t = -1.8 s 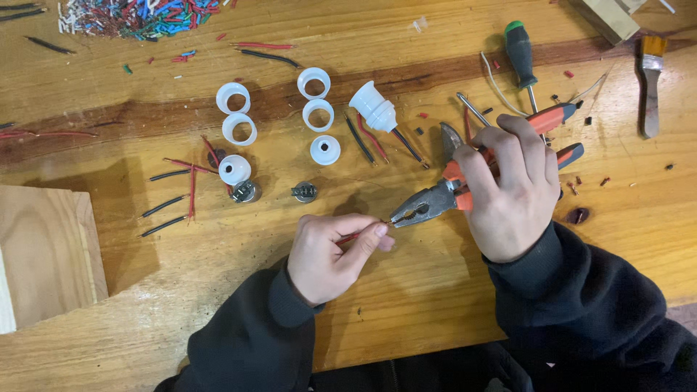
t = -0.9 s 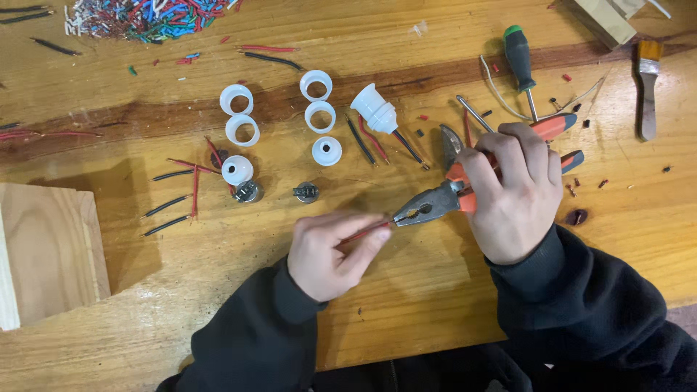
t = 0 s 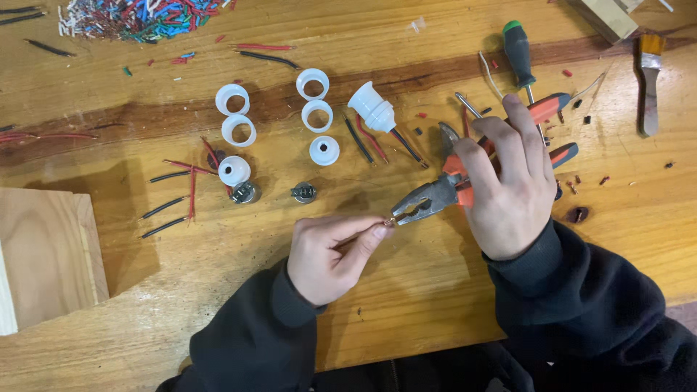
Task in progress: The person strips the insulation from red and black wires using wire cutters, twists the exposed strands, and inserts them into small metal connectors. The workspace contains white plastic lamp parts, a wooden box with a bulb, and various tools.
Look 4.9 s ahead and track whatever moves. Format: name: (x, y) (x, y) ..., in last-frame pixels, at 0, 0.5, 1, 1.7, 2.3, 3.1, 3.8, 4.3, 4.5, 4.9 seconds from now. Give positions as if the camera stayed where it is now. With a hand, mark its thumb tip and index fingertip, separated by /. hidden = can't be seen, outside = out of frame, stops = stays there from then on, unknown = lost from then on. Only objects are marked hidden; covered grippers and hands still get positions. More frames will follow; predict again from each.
left hand: (383, 229)/(390, 225) (390, 237)/(395, 247) (383, 229)/(384, 225) (381, 230)/(385, 224) (382, 228)/(384, 218) (383, 231)/(386, 223) (384, 230)/(386, 222) (378, 218)/(382, 222) (384, 227)/(384, 218) (373, 217)/(383, 219)
right hand: (475, 141)/(463, 145) (469, 143)/(461, 153) (465, 153)/(461, 157) (467, 150)/(462, 157) (469, 141)/(463, 143) (470, 150)/(462, 155) (466, 151)/(464, 157) (469, 158)/(465, 165) (467, 153)/(464, 157) (470, 158)/(465, 166)

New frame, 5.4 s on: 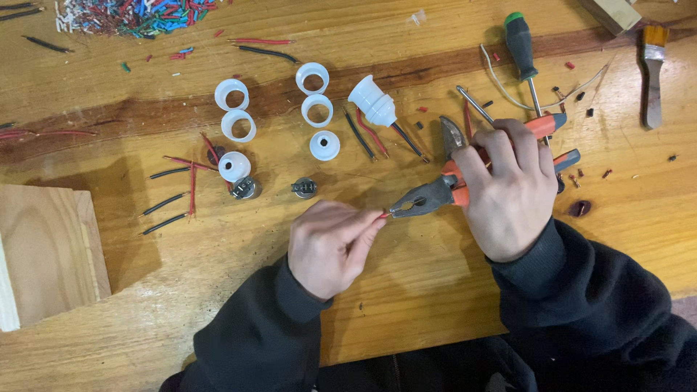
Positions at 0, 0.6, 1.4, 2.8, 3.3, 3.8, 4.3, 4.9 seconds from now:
orange-handled combination pliers: (450, 186) (453, 180) (456, 184) (451, 184) (462, 180) (470, 172) (474, 171) (461, 183)
short red wire: (382, 217) (385, 218) (386, 218) (384, 217) (350, 199) (382, 202) (391, 214) (389, 222)
left hand: (380, 221)/(383, 214) (384, 222)/(385, 216) (382, 220)/(382, 218) (381, 214)/(379, 217) (354, 207)/(361, 207) (369, 218)/(376, 180) (381, 222)/(395, 219) (387, 230)/(395, 228)
right hand: (464, 154)/(464, 156) (480, 138)/(465, 140) (481, 139)/(468, 151) (462, 150)/(459, 149) (478, 140)/(470, 139) (483, 133)/(477, 129) (482, 122)/(483, 125) (475, 137)/(468, 140)

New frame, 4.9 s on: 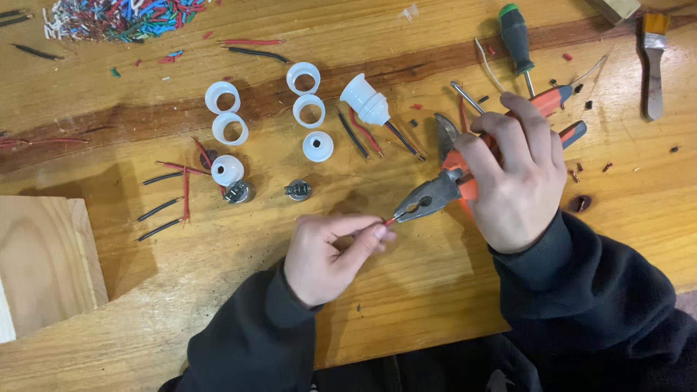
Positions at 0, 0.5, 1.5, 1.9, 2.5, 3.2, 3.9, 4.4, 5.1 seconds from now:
left hand: (381, 232)/(389, 229) (378, 221)/(378, 221) (383, 233)/(389, 234) (378, 217)/(376, 213) (378, 224)/(381, 214) (380, 226)/(385, 220) (385, 230)/(389, 225) (383, 222)/(381, 218) (381, 223)/(380, 217)
right hand: (468, 134)/(462, 138) (465, 136)/(462, 147) (462, 139)/(454, 148) (458, 146)/(456, 150) (468, 145)/(461, 150) (472, 129)/(464, 133) (465, 136)/(459, 142) (467, 142)/(459, 149) (462, 147)/(459, 149)

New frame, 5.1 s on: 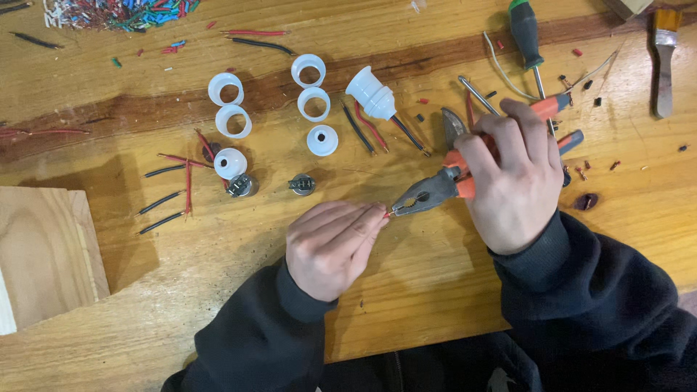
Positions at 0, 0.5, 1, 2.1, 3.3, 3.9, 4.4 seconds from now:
right hand: (467, 142)/(464, 144) (473, 133)/(462, 137) (467, 140)/(461, 145) (489, 127)/(474, 142) (484, 123)/(474, 132) (478, 125)/(472, 133) (463, 161)/(466, 162)

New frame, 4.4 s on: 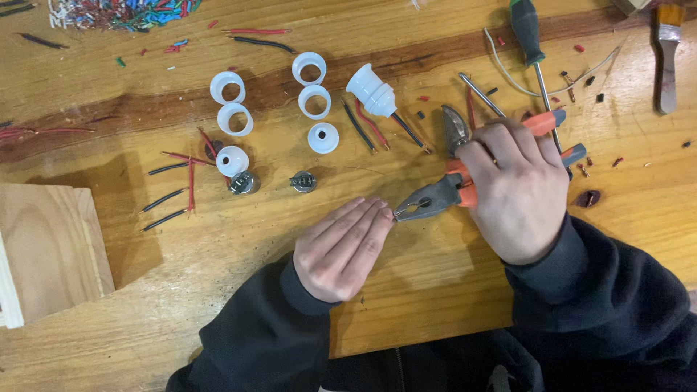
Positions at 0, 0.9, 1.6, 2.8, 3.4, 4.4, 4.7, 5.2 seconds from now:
orange-handled combination pliers: (456, 186) (452, 184) (453, 181) (454, 172) (456, 179) (455, 177) (460, 172) (451, 180)
left hand: (381, 226)/(391, 214) (381, 218)/(382, 212) (374, 218)/(380, 207) (380, 216)/(379, 212) (383, 208)/(383, 212) (380, 213)/(380, 209) stops
right hand: (462, 158)/(465, 159) (468, 148)/(467, 153) (464, 142)/(462, 142) (473, 127)/(465, 127) (470, 140)/(468, 143) (469, 139)/(465, 140) (479, 125)/(470, 128) (467, 136)/(461, 143)

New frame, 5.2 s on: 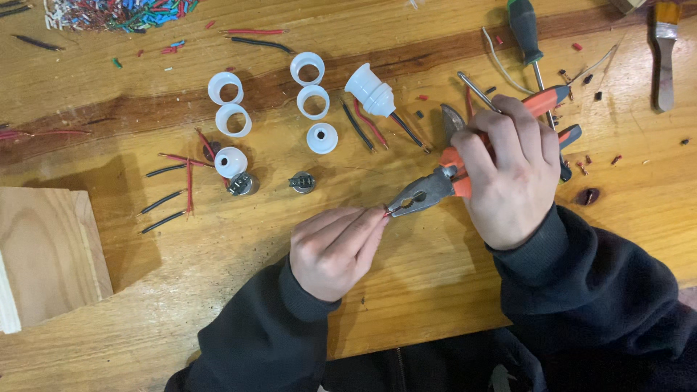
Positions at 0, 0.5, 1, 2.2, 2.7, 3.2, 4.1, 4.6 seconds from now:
orange-handled combination pliers: (450, 179) (453, 178) (451, 178) (452, 179) (450, 178) (454, 178) (567, 172) (634, 141)
short red wire: (386, 215) (384, 210) (384, 212) (386, 208) (386, 212) (386, 210) (421, 245) (469, 247)
left hand: (383, 216)/(381, 214) (391, 223)/(385, 207) (383, 219)/(383, 212) (376, 206)/(383, 206) (382, 208)/(381, 210) (383, 218)/(386, 210) (425, 233)/(433, 230) (470, 224)/(481, 228)
right hand: (466, 135)/(460, 141) (465, 137)/(465, 140) (475, 129)/(462, 141) (469, 145)/(463, 147) (467, 136)/(459, 140) (472, 136)/(466, 139) (549, 201)/(578, 166) (608, 165)/(668, 149)

